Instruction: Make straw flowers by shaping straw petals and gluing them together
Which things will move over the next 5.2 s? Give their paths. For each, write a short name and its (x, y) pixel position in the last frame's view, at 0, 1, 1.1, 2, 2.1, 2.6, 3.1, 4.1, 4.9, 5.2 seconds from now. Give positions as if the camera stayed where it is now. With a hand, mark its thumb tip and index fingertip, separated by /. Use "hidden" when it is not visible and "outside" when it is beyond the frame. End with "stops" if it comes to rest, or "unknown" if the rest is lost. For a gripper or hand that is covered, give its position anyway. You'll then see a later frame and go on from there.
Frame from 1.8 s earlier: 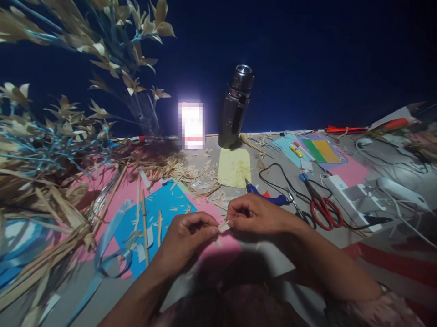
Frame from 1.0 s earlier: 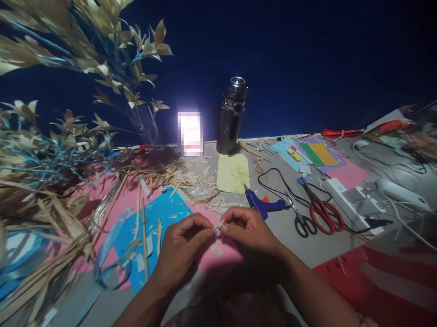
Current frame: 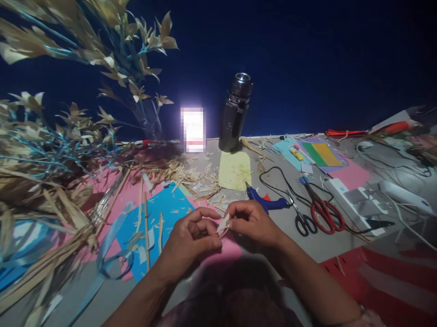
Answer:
left hand: (224, 239)/(217, 219) (218, 225)/(218, 232) (216, 224)/(217, 227) (209, 220)/(214, 219) (212, 223)/(215, 226) (211, 221)/(212, 235) (213, 232)/(218, 243) (216, 229)/(220, 231) (213, 224)/(214, 229) (212, 226)/(217, 231)
right hand: (226, 226)/(230, 227) (220, 228)/(222, 225) (222, 222)/(225, 225) (221, 221)/(222, 221) (219, 223)/(219, 223) (220, 218)/(221, 221) (221, 223)/(223, 230) (218, 227)/(223, 229) (218, 226)/(215, 229) (221, 225)/(221, 234)

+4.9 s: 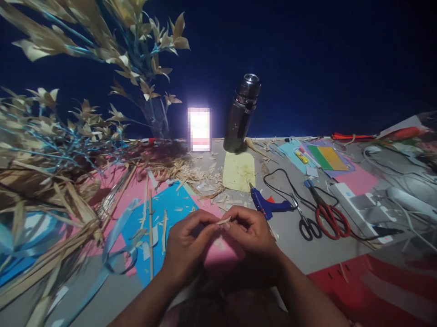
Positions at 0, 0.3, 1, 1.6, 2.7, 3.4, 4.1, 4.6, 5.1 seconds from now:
small straw petal piece (flower in progress): (223, 223) (224, 226) (221, 226) (221, 227) (225, 232) (226, 231) (213, 210) (222, 226) (204, 204)
left hand: (217, 224)/(219, 229) (217, 225)/(222, 231) (213, 223)/(215, 230) (219, 223)/(214, 226) (222, 230)/(223, 237) (225, 231)/(222, 225) (213, 217)/(214, 224) (221, 226)/(218, 231) (205, 209)/(202, 218)
right hand: (223, 226)/(220, 228) (226, 225)/(225, 233) (234, 224)/(232, 229) (229, 223)/(229, 231) (226, 228)/(230, 235) (234, 225)/(231, 233) (236, 219)/(234, 229) (230, 219)/(229, 229) (229, 217)/(230, 226)

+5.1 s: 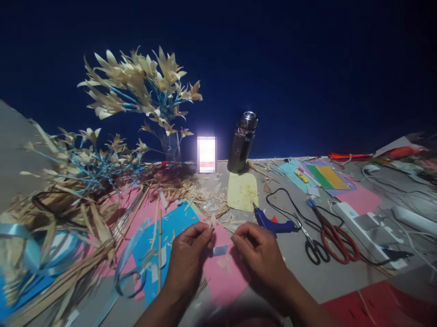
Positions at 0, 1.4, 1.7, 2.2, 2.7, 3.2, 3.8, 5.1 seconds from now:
small straw petal piece (flower in progress): (212, 223) (186, 218) (198, 221) (211, 224) (210, 221) (226, 231) (225, 223) (225, 228)
blue hot glue gun: (272, 224) (272, 224) (272, 224) (272, 224) (272, 224) (272, 224) (268, 225) (255, 251)
small straw petal: hidden hidden (219, 228) (220, 247) (228, 242) (228, 234) (229, 232) hidden
left hand: (214, 228)/(210, 237) (190, 224)/(186, 227) (204, 226)/(200, 231) (217, 232)/(208, 234) (216, 231)/(209, 232) (229, 235)/(224, 235) (226, 228)/(221, 231) (223, 228)/(219, 227)
right hand: (235, 236)/(236, 245) (217, 185)/(219, 188) (223, 227)/(223, 238) (225, 245)/(224, 252) (227, 241)/(229, 247) (226, 240)/(226, 248) (282, 231)/(269, 215) (261, 258)/(254, 251)

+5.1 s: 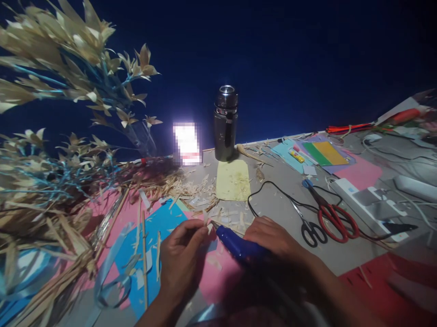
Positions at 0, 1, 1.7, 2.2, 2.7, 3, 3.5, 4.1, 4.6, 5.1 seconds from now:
small straw petal piece (flower in progress): (209, 226) (209, 228) (208, 226) (206, 223) (198, 225) (198, 230) (202, 230) (206, 232) (206, 236) (207, 232)
blue hot glue gun: (242, 249) (243, 249) (267, 207) stops
left hand: (206, 226)/(202, 226) (206, 228)/(201, 228) (208, 230)/(202, 229) (209, 230)/(202, 230) (203, 234)/(197, 232) (206, 234)/(200, 234) (205, 237)/(197, 234) (208, 235)/(202, 231) stops
right hand: (248, 256)/(243, 247) (248, 258)/(246, 249) (272, 214)/(268, 205) (236, 233)/(234, 232) (210, 234)/(206, 231) (214, 227)/(210, 229) (215, 238)/(220, 236) (214, 230)/(220, 224) (208, 236)/(210, 230) (215, 227)/(214, 229)

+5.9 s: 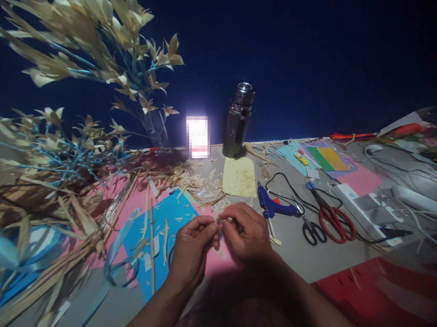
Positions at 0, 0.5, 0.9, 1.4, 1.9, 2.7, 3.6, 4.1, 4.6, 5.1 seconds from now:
small straw petal piece (flower in progress): (218, 221) (210, 225) (214, 228) (217, 245) (219, 238) (212, 231) (187, 214) (170, 213) (165, 209) (166, 208)
left hand: (219, 224)/(214, 224) (218, 227)/(213, 224) (220, 233)/(215, 229) (219, 239)/(216, 242) (224, 241)/(218, 242) (222, 235)/(215, 237) (199, 221)/(195, 225) (181, 220)/(174, 222) (173, 215)/(173, 221) (172, 215)/(174, 222)
right hand: (227, 218)/(220, 223) (224, 223)/(221, 228) (220, 228)/(220, 232) (220, 235)/(222, 237) (223, 232)/(227, 239) (222, 229)/(225, 238) (232, 225)/(235, 233) (213, 165)/(216, 159) (211, 162)/(213, 157) (210, 159)/(213, 155)

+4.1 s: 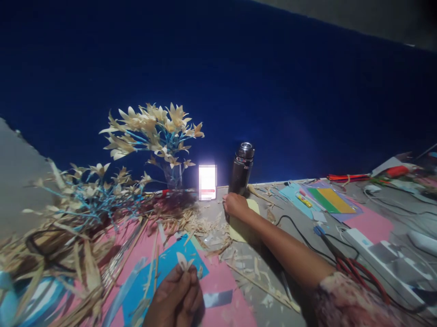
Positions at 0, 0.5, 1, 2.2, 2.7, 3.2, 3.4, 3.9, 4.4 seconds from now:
small straw petal piece (flower in progress): (184, 263) (179, 258) (181, 257) (185, 257) (186, 258) (182, 256) (191, 253) (215, 260) (216, 261)
small straw petal: hidden hidden hidden hidden (220, 206) (223, 212) (227, 240) (225, 277) (224, 279)
left hand: (195, 271)/(186, 274) (188, 265)/(185, 272) (187, 265)/(185, 274) (192, 265)/(185, 271) (194, 267)/(186, 269) (192, 265)/(184, 268) (201, 261)/(194, 266) (222, 264)/(215, 269) (219, 264)/(213, 268)
right hand: (222, 207)/(224, 201) (220, 204)/(222, 199) (219, 201)/(221, 197) (225, 207)/(226, 200) (220, 208)/(221, 201) (220, 206)/(222, 213) (224, 233)/(230, 243) (229, 275)/(234, 289) (226, 274)/(229, 291)

